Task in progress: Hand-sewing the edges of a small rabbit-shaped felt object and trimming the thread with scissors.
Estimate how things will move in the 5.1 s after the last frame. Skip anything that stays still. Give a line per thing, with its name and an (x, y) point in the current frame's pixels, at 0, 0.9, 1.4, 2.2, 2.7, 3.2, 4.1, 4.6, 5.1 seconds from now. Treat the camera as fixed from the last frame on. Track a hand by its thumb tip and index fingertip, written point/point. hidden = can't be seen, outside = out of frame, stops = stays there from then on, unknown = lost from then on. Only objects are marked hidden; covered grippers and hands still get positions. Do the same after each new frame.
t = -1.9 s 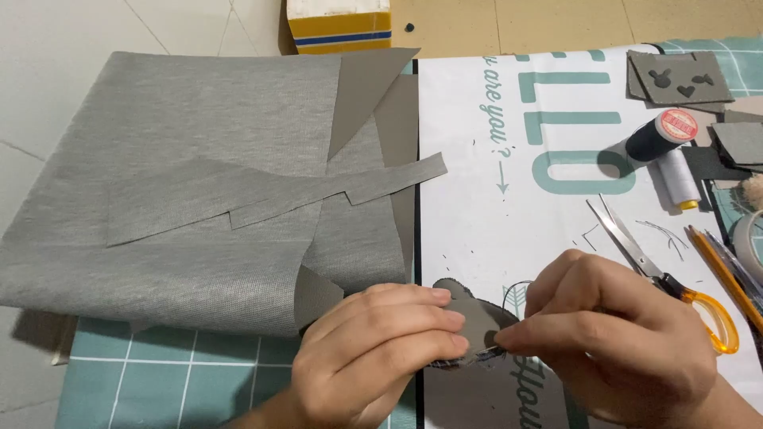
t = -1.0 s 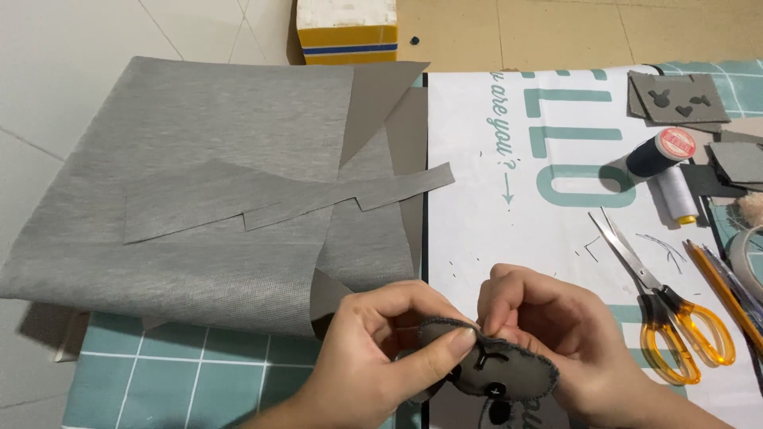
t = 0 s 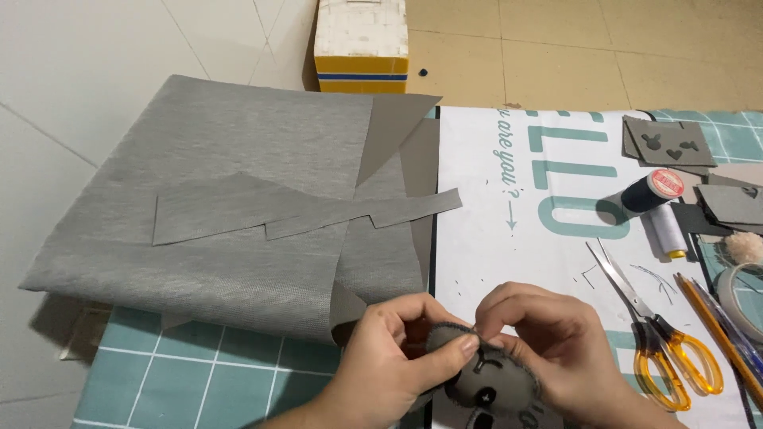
gray felt rabbit head: (483, 374) (480, 342) (504, 382) (495, 341) (490, 344) (487, 342) (484, 331) (481, 333) (473, 335)
sewing needle with black thread: (475, 329) (478, 302) (477, 297) (474, 287) (476, 287) (476, 284) (475, 277) (471, 280) (488, 292)
left hand: (474, 341)/(461, 339) (474, 311)/(465, 313) (497, 334)/(479, 336) (476, 303)/(461, 305) (482, 303)/(459, 312) (474, 303)/(455, 305) (476, 293)/(454, 300) (469, 293)/(458, 299) (466, 297)/(448, 300)
right hand: (486, 333)/(480, 344) (499, 318)/(497, 329) (514, 251)/(498, 297) (475, 321)/(477, 309) (484, 306)/(481, 298) (474, 303)/(466, 300) (484, 294)/(484, 292) (495, 280)/(489, 290) (492, 290)/(486, 301)

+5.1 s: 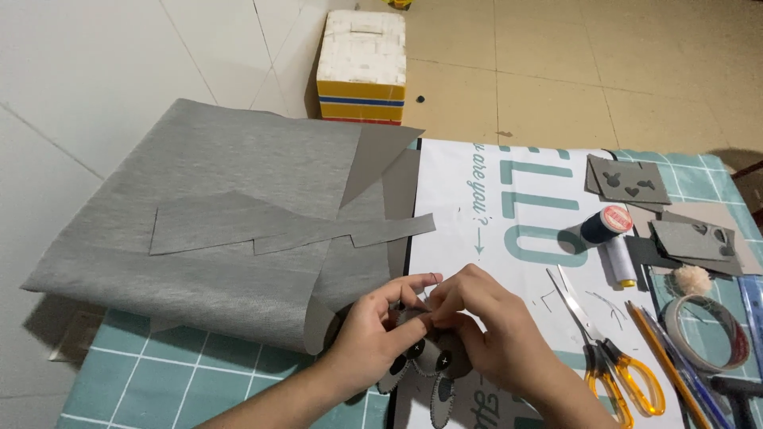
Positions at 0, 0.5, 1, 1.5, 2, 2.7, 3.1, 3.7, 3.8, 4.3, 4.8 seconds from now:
gray felt rabbit head: (434, 352) (440, 361) (465, 372) (466, 397) (466, 397) (430, 322) (423, 284) (428, 278) (429, 278) (431, 294) (429, 276)
sewing needle with black thread: (445, 313) (459, 325) (501, 294) (544, 277) (553, 281) hidden hidden hidden hidden hidden hidden
left hand: (431, 318)/(414, 320) (438, 328)/(433, 329) (460, 346)/(461, 342) (467, 376)/(477, 373) (466, 376)/(473, 373) (421, 296)/(431, 296) (415, 285)/(418, 265) (408, 277)/(412, 264) (410, 279)/(412, 264) (393, 265)/(410, 259) (379, 257)/(401, 255)
right hand: (452, 312)/(444, 322) (482, 318)/(480, 331) (510, 259)/(511, 267) (575, 231)/(574, 242) (600, 231)/(602, 246) (460, 313)/(458, 318) (458, 282)/(466, 302) (442, 299)/(454, 321) (460, 281)/(471, 310) (466, 275)/(459, 281) (464, 277)/(476, 286)

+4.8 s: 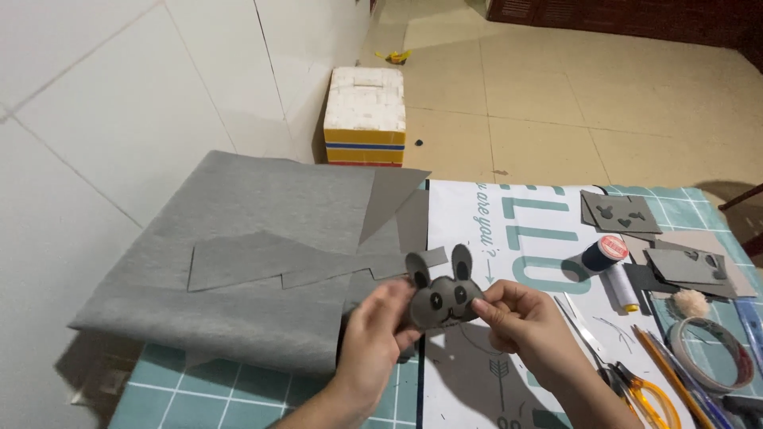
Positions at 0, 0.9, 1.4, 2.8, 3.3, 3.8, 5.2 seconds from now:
gray felt rabbit head: (445, 303) (451, 315) (440, 330) (444, 316) (448, 316) (460, 322) (451, 333)
sewing needle with black thread: hidden hidden hidden (465, 346) (477, 324) (489, 301) (529, 273)
left hand: (400, 285)/(417, 284) (435, 316)/(420, 262) (421, 298)/(433, 311) (423, 299)/(421, 312) (442, 321)/(437, 306) (448, 340)/(460, 347) (436, 318)/(431, 322)
right hand: (477, 303)/(488, 312) (481, 296)/(475, 293) (463, 328)/(464, 334) (472, 309)/(485, 336) (471, 322)/(461, 311) (488, 320)/(485, 316) (527, 276)/(519, 247)

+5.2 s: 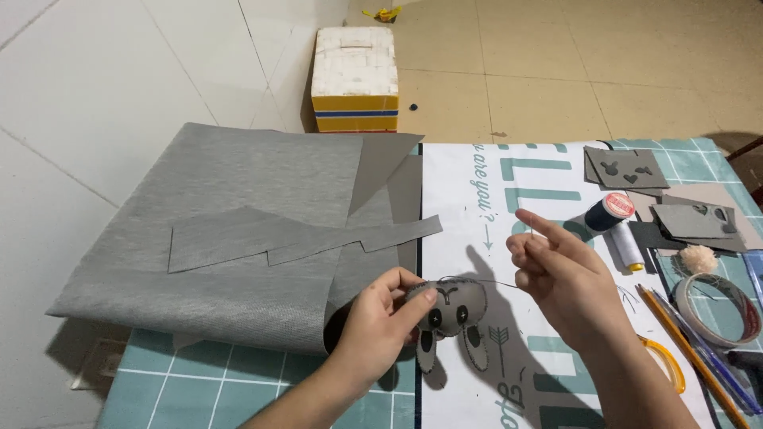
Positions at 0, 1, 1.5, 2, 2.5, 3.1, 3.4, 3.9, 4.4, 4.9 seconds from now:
gray felt rabbit head: (448, 306) (472, 297) (472, 299) (462, 321) (468, 351) (456, 335) (459, 334) (441, 319) (451, 348) (457, 350)
sewing needle with black thread: (531, 238) (506, 287) (489, 323) (476, 312) (474, 325) (455, 305) (456, 304) (457, 303) (458, 301) (458, 312)
left hand: (432, 292)/(427, 295) (442, 321)/(458, 308) (445, 332)/(464, 322) (454, 316)/(457, 311) (457, 332)/(460, 325) (442, 305)/(440, 300) (445, 307)/(438, 305) (427, 288)/(421, 293) (447, 312)/(430, 319) (453, 320)/(448, 319)
right hand: (529, 242)/(519, 212) (518, 286)/(503, 297) (533, 295)/(501, 314) (501, 300)/(487, 306) (488, 318)/(477, 325) (473, 308)/(455, 304) (463, 307)/(447, 286) (498, 294)/(500, 317) (467, 311)/(464, 296) (462, 295)/(461, 305)

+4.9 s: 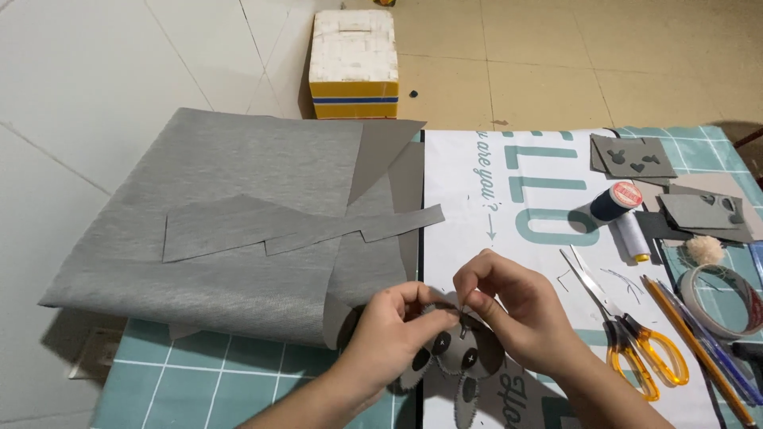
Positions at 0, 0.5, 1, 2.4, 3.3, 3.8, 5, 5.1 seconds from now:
gray felt rabbit head: (460, 346) (460, 346) (466, 358) (464, 319) (472, 306) (467, 317) (463, 305) (463, 305)
sewing needle with black thread: (463, 307) (462, 314) (499, 268) (499, 269) (484, 333) (478, 321) stops
left hand: (456, 314)/(451, 313) (461, 309)/(446, 315) (468, 329)/(478, 315) (460, 306)/(464, 301) (440, 317)/(453, 325) (451, 311)/(462, 312) (461, 322)/(456, 284) (458, 315)/(455, 291)
right hand: (467, 290)/(465, 300) (472, 303)/(467, 309) (515, 250)/(516, 253) (514, 266)/(503, 270) (508, 309)/(495, 325) (496, 310)/(496, 314) (496, 301)/(494, 312) (495, 300)/(496, 312)

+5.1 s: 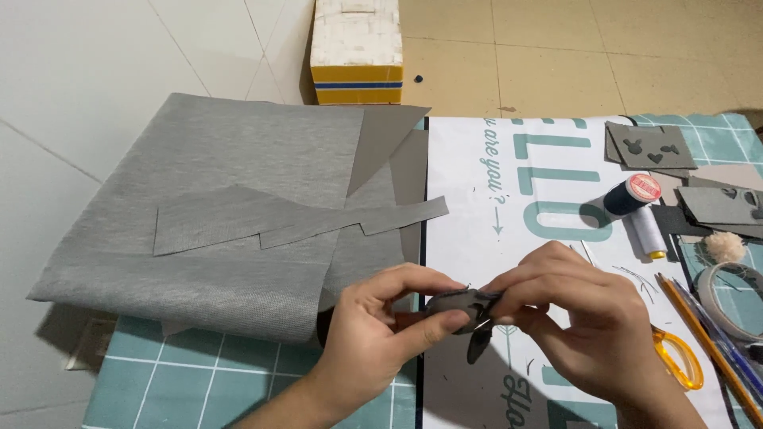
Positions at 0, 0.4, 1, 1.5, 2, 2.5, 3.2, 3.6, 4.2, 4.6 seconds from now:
gray felt rabbit head: (465, 307) (471, 309) (475, 317) (475, 316) (468, 335) (475, 304) (474, 303) (467, 314) (470, 362) (466, 354)
sewing needle with black thread: (482, 324) (488, 334) (500, 351) (492, 346) (483, 323) (496, 336) (495, 332) (490, 333) (475, 326) (467, 316)
left hand: (460, 319)/(457, 292) (445, 313)/(463, 315) (445, 351)/(463, 350) (452, 347)/(462, 346) (462, 328)/(463, 319) (444, 339)/(465, 330) (447, 340)/(467, 332) (449, 353)/(465, 324) (460, 332)/(458, 322) (458, 322)/(449, 317)
right hand: (500, 303)/(501, 317) (505, 310)/(503, 336) (532, 321)/(510, 340) (529, 327)/(508, 339) (503, 316)/(498, 323) (535, 301)/(510, 326) (529, 299)/(504, 327) (523, 300)/(503, 326) (481, 317)/(484, 326) (473, 314)/(473, 320)

